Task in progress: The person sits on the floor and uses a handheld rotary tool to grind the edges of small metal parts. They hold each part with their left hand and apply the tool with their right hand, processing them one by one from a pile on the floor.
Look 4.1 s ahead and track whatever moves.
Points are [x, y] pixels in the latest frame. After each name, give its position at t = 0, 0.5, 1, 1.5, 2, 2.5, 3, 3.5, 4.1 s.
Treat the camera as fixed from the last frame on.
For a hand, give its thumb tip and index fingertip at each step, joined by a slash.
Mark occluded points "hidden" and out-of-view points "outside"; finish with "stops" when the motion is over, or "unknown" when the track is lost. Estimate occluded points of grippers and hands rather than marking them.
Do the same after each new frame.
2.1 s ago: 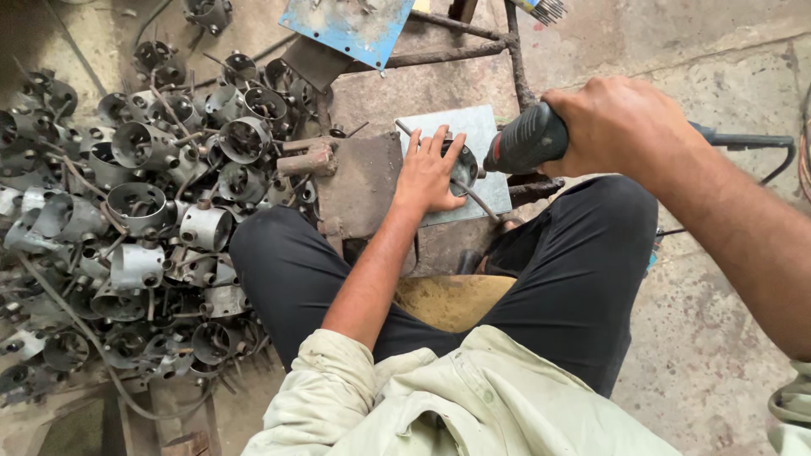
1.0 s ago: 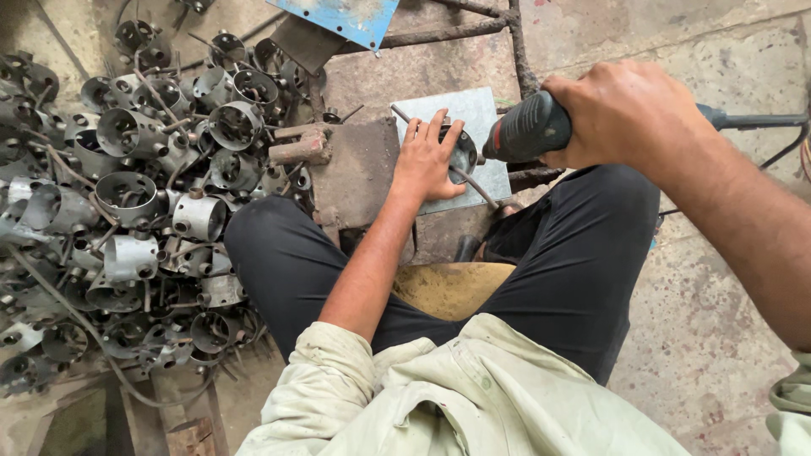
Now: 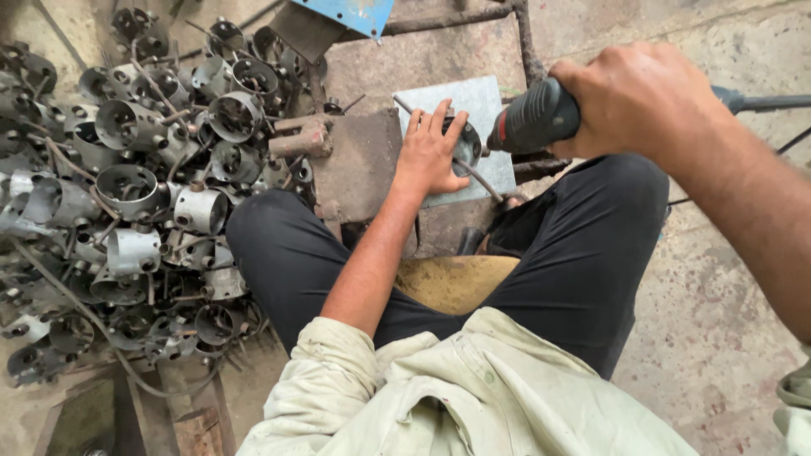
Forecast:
right hand: [566, 143]/[573, 85] [562, 153]/[566, 100] [561, 152]/[563, 97] [562, 150]/[563, 96] [560, 148]/[562, 91] [557, 156]/[559, 99] [561, 145]/[562, 90] [562, 138]/[561, 92] [562, 145]/[552, 86]

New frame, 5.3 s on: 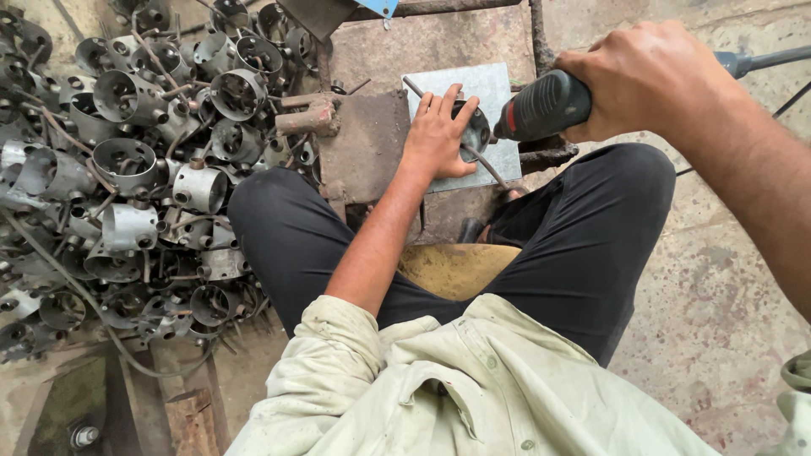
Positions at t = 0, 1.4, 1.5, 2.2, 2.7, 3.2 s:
dark grey corded drill: [555, 104] [557, 100] [558, 100] [552, 103] [559, 99] [597, 85]
right hand: [576, 127]/[576, 70] [610, 115]/[563, 49] [612, 117]/[565, 50] [581, 129]/[557, 60] [590, 134]/[577, 56] [629, 132]/[619, 50]

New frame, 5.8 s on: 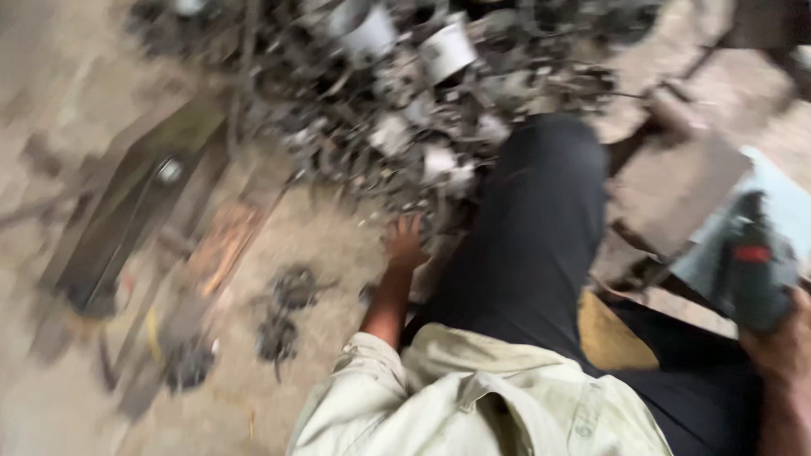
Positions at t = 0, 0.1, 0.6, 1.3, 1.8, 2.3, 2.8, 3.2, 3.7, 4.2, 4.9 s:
dark grey corded drill: hidden [746, 284] [776, 293] [773, 313] outside outside outside [720, 363] outside outside outside
metal ring with cross rod: hidden hidden [393, 223] [809, 269] [762, 269] [781, 294] [779, 299] [734, 337] [783, 286] [763, 269] [760, 253]
left hand: [428, 258]/[416, 215] [433, 265]/[424, 221] [403, 228]/[365, 205] [794, 248]/outside [748, 242]/[786, 239] [782, 320]/outside [740, 328]/outside [715, 349]/[774, 311] [747, 316]/outside [732, 301]/outside [780, 417]/outside

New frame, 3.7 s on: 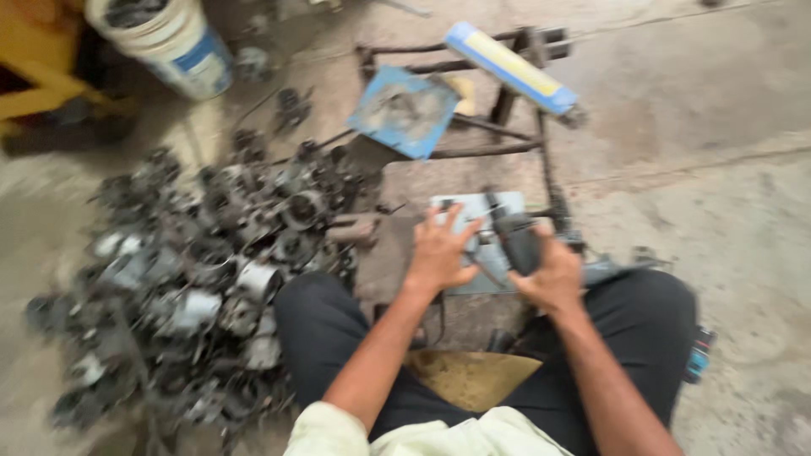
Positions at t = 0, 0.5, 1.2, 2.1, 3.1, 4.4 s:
dark grey corded drill: [517, 241] [566, 258] [546, 282] [556, 283] [542, 239] [500, 196]
metal ring with cross rod: [459, 237] [462, 228] [450, 223] [450, 223] [448, 224] [444, 227]
left hand: [471, 266]/[479, 217] [473, 258]/[478, 206] [534, 309]/[561, 295] [536, 291]/[558, 259] [475, 246]/[442, 193] [470, 245]/[440, 198]
right hand: [505, 269]/[530, 223] [557, 297]/[594, 242] [542, 321]/[580, 274] [598, 312]/[594, 269] [554, 269]/[564, 222] [519, 223]/[521, 179]

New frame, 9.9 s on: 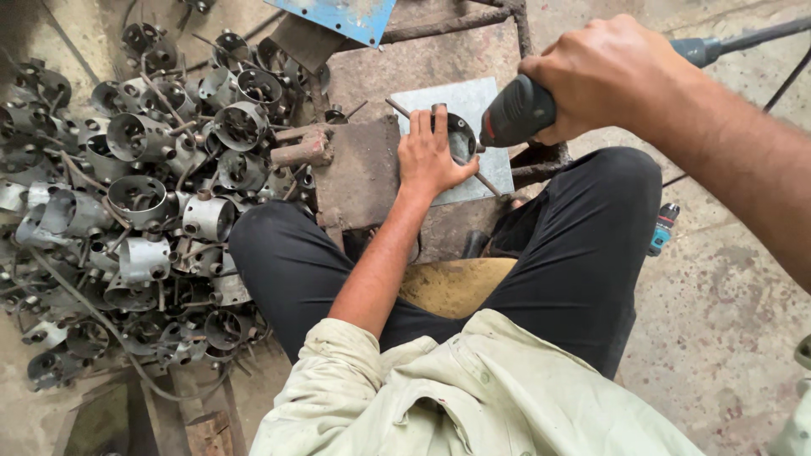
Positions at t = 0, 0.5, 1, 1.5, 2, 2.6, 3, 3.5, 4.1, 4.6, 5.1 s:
dark grey corded drill: [522, 109] [523, 106] [530, 95] [535, 103] [532, 102] [546, 94] [590, 85] [564, 110] [560, 115] [560, 99] [556, 87]
left hand: [474, 158]/[440, 104] [474, 159]/[440, 104] [473, 157]/[439, 103] [474, 156]/[440, 102] [473, 156]/[442, 104] [474, 153]/[443, 102] [467, 180]/[468, 113] [466, 179]/[481, 124] [469, 170]/[486, 130] [479, 166]/[485, 108] [547, 102]/[536, 54]
right hand: [546, 136]/[547, 86] [544, 138]/[552, 81] [577, 106]/[527, 55] [586, 118]/[542, 58] [549, 132]/[542, 71] [573, 125]/[566, 56] [620, 125]/[617, 36] [594, 136]/[583, 69] [592, 145]/[582, 73] [587, 135]/[591, 70] [590, 125]/[581, 39]

